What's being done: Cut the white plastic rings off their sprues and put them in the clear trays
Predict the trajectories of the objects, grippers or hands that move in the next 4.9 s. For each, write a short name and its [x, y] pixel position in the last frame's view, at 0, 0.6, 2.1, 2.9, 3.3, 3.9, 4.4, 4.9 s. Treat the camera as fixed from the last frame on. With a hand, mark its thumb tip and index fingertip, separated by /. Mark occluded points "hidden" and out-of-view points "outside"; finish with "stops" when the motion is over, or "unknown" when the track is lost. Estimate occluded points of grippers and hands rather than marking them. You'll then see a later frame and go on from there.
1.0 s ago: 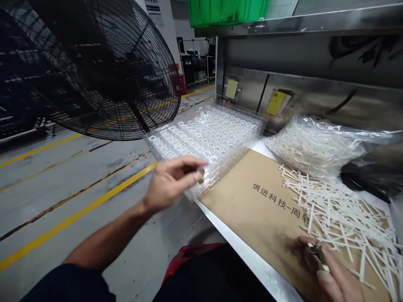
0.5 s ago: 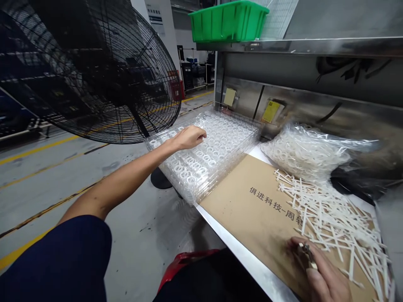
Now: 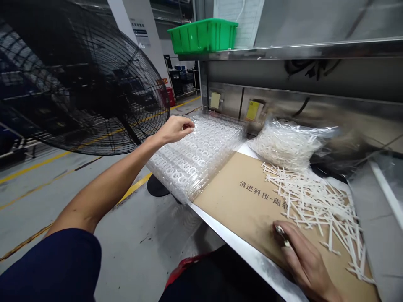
side cutters with cream handles: [283, 237] [261, 223] [265, 223] [259, 244] [274, 235] [275, 231] stops
white plastic ring: hidden hidden hidden [250, 208] [250, 205] [254, 209] [258, 212] [259, 213]
white plastic sprue: hidden hidden outside [263, 211] [261, 205] [270, 204] [274, 210] [275, 212]
white plastic ring: hidden hidden hidden [274, 212] [271, 204] [278, 201] [282, 207] [283, 209]
left hand: [193, 129]/[194, 129] [399, 218]/[390, 213] outside [253, 212]/[253, 205] [251, 209]/[252, 203] [255, 214]/[256, 204] [258, 217]/[260, 207] [260, 218]/[262, 208]
right hand: [284, 244]/[276, 225] [265, 238]/[267, 219] [269, 237]/[271, 220] [264, 258]/[259, 238] [276, 246]/[269, 228] [278, 234]/[275, 247] [277, 232]/[274, 246] [277, 231]/[274, 246]

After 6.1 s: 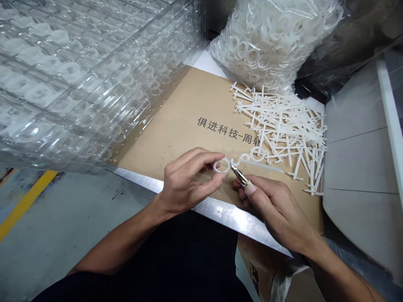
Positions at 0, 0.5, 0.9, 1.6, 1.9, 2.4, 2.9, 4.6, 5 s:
white plastic ring: [222, 165] [221, 165] [220, 163] [220, 162] [218, 160] [213, 158] [214, 162] [49, 22] hidden
white plastic sprue: [246, 159] [246, 158] [259, 162] stops
white plastic ring: [257, 154] [257, 154] [265, 175] [265, 175] [265, 175] [265, 175] [265, 175] hidden hidden
left hand: [222, 169]/[226, 158] [222, 171]/[227, 158] [223, 170]/[222, 156] [224, 170]/[222, 153] [220, 168]/[224, 148] [219, 168]/[214, 147] [218, 172]/[213, 151] [59, 34]/[73, 26] outside
right hand: [243, 182]/[238, 198] [245, 183]/[240, 201] [243, 179]/[237, 196] [244, 179]/[238, 197] [242, 179]/[236, 197] [242, 181]/[235, 196] [243, 181]/[237, 199] [241, 181]/[244, 204] [239, 186]/[239, 205]

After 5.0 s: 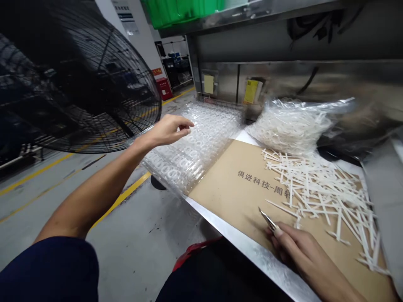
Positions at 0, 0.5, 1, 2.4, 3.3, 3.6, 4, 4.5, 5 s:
side cutters with cream handles: [270, 223] [245, 250] [240, 253] [277, 216] stops
white plastic sprue: [292, 213] [292, 213] [271, 195] [276, 196] [279, 200] [279, 201] stops
left hand: [189, 130]/[192, 127] [290, 223]/[281, 215] [265, 201]/[261, 198] [259, 202]/[260, 193] [262, 205]/[261, 196] [263, 206]/[263, 197] stops
right hand: [272, 225]/[274, 248] [253, 263]/[253, 250] [249, 265]/[253, 251] [281, 221]/[277, 235] [280, 222]/[280, 238] [281, 220]/[278, 236] stops

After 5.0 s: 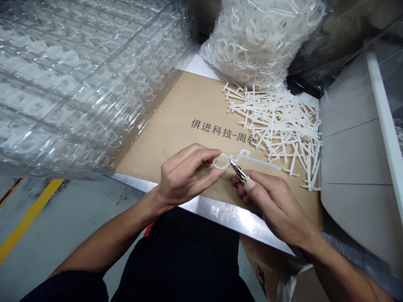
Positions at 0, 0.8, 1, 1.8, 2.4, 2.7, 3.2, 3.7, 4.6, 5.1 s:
side cutters with cream handles: [241, 174] [237, 173] [237, 174] [238, 172] [253, 159] [256, 162] [257, 165] [257, 163] [258, 163] [279, 155]
white plastic ring: [221, 161] [219, 160] [219, 160] [219, 161] [231, 179] [235, 185] [235, 185] [234, 186] [234, 185] [231, 183]
left hand: [223, 168]/[222, 156] [226, 169]/[219, 155] [226, 170]/[218, 155] [226, 174]/[219, 157] [233, 190]/[235, 174] [237, 200]/[240, 183] [235, 199]/[240, 181] [238, 201]/[239, 183] [240, 203]/[237, 180] [237, 202]/[233, 176]
right hand: [244, 178]/[237, 192] [241, 177]/[236, 195] [240, 177]/[240, 199] [241, 177]/[232, 193] [249, 176]/[243, 187] [241, 182]/[245, 195] [240, 183]/[244, 199] [241, 187]/[241, 195] [242, 188]/[239, 190] [260, 179]/[253, 170]

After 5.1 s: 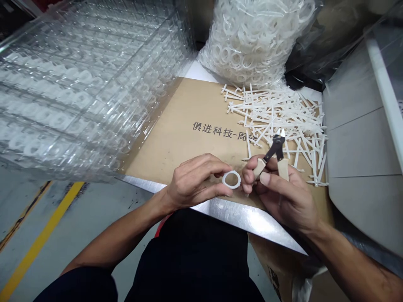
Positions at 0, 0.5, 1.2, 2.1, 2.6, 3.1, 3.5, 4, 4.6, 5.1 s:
side cutters with cream handles: [276, 149] [306, 136] [301, 132] [335, 127] [321, 131] [304, 129] [228, 166] [228, 167] [230, 169] [217, 202]
white plastic ring: [232, 180] [229, 177] outside hidden hidden hidden hidden hidden hidden hidden
white plastic sprue with ring: hidden hidden hidden hidden hidden hidden hidden hidden outside [235, 148]
white plastic ring: hidden hidden hidden hidden hidden hidden hidden hidden outside [219, 153]
left hand: [238, 198]/[233, 173] [236, 194]/[230, 170] [2, 101]/outside [182, 140]/[188, 131] [250, 149]/[243, 151] unknown
right hand: [260, 174]/[252, 166] [281, 159]/[279, 151] [281, 151]/[289, 154] [310, 148]/[297, 135] [299, 149]/[289, 137] [291, 149]/[278, 137] [241, 176]/[236, 162] [242, 177]/[239, 167] [244, 179]/[240, 165] [231, 209]/[224, 198]

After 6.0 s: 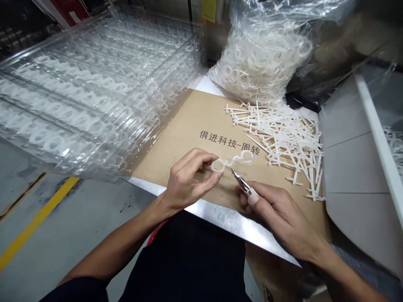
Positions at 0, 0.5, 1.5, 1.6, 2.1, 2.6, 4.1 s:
white plastic sprue with ring: [238, 159] [242, 162] [244, 166] [244, 166] [244, 166] [244, 167] [294, 194]
white plastic ring: [218, 165] [220, 170] [222, 173] [223, 173] [223, 173] [223, 173] [220, 171]
left hand: [219, 171]/[219, 161] [222, 174]/[220, 165] [225, 179]/[224, 168] [226, 179]/[225, 168] [225, 180]/[225, 169] [226, 181]/[226, 168] [227, 182]/[218, 166]
right hand: [246, 191]/[243, 206] [244, 190]/[251, 212] [243, 189]/[249, 211] stops

